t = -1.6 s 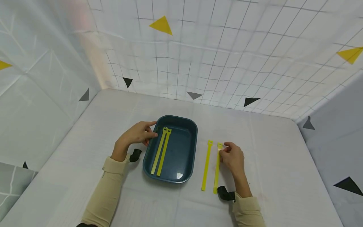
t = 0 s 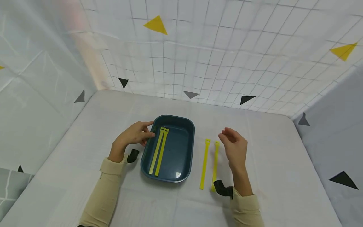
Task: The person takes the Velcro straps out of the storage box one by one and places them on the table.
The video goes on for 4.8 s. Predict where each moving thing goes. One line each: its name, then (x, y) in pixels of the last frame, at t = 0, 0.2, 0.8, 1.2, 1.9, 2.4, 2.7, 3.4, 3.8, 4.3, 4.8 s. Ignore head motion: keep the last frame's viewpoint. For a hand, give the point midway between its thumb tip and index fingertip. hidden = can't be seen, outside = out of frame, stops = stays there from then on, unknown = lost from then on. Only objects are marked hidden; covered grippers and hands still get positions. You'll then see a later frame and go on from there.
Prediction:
right hand: (226, 131) (221, 128) (209, 123) (201, 123) (185, 120) (181, 120) (178, 120) (174, 122) (173, 123) (172, 125) (171, 128)

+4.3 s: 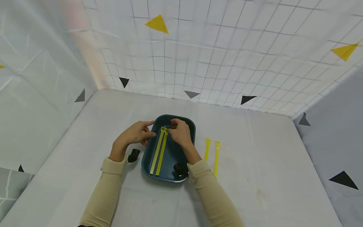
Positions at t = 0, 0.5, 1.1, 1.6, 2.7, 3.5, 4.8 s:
yellow Velcro strap: (162, 152) (162, 152) (162, 152) (162, 152) (162, 151) (164, 149) (162, 143)
right hand: (172, 125) (172, 128) (170, 131) (170, 132) (169, 134) (169, 132) (171, 127)

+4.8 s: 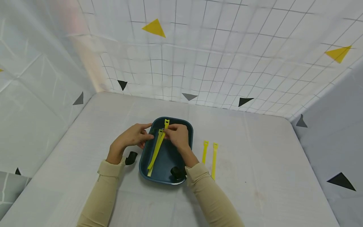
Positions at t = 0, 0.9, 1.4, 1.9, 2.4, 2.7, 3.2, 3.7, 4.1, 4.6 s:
yellow Velcro strap: (159, 144) (161, 143) (161, 143) (166, 143) (170, 144) (174, 143) (186, 144) (189, 147) (191, 148) (194, 150)
right hand: (168, 129) (171, 126) (171, 125) (176, 125) (181, 126) (185, 125) (198, 127) (200, 129) (199, 130) (203, 131)

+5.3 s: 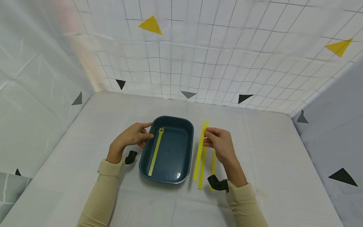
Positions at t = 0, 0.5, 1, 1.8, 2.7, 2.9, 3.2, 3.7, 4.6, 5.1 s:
yellow Velcro strap: (200, 151) (208, 151) (213, 151) (222, 157) (225, 165) stops
right hand: (208, 131) (216, 131) (220, 131) (228, 138) (233, 146) (231, 148) (230, 148) (230, 149) (234, 144) (233, 140)

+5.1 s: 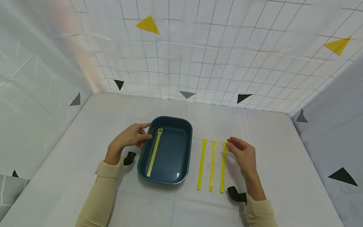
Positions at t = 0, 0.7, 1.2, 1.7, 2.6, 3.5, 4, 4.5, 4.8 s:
right hand: (232, 140) (226, 139) (222, 137) (218, 136) (211, 135) (198, 133) (190, 131) (183, 131) (180, 130)

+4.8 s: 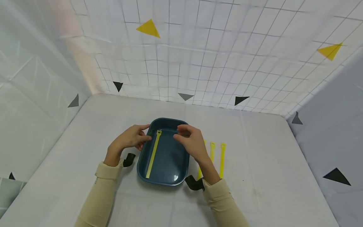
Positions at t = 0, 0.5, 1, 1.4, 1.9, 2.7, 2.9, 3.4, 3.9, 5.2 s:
right hand: (179, 132) (178, 130) (171, 126) (167, 125) (162, 128) (163, 130) (162, 128) (160, 128) (160, 130) (159, 133)

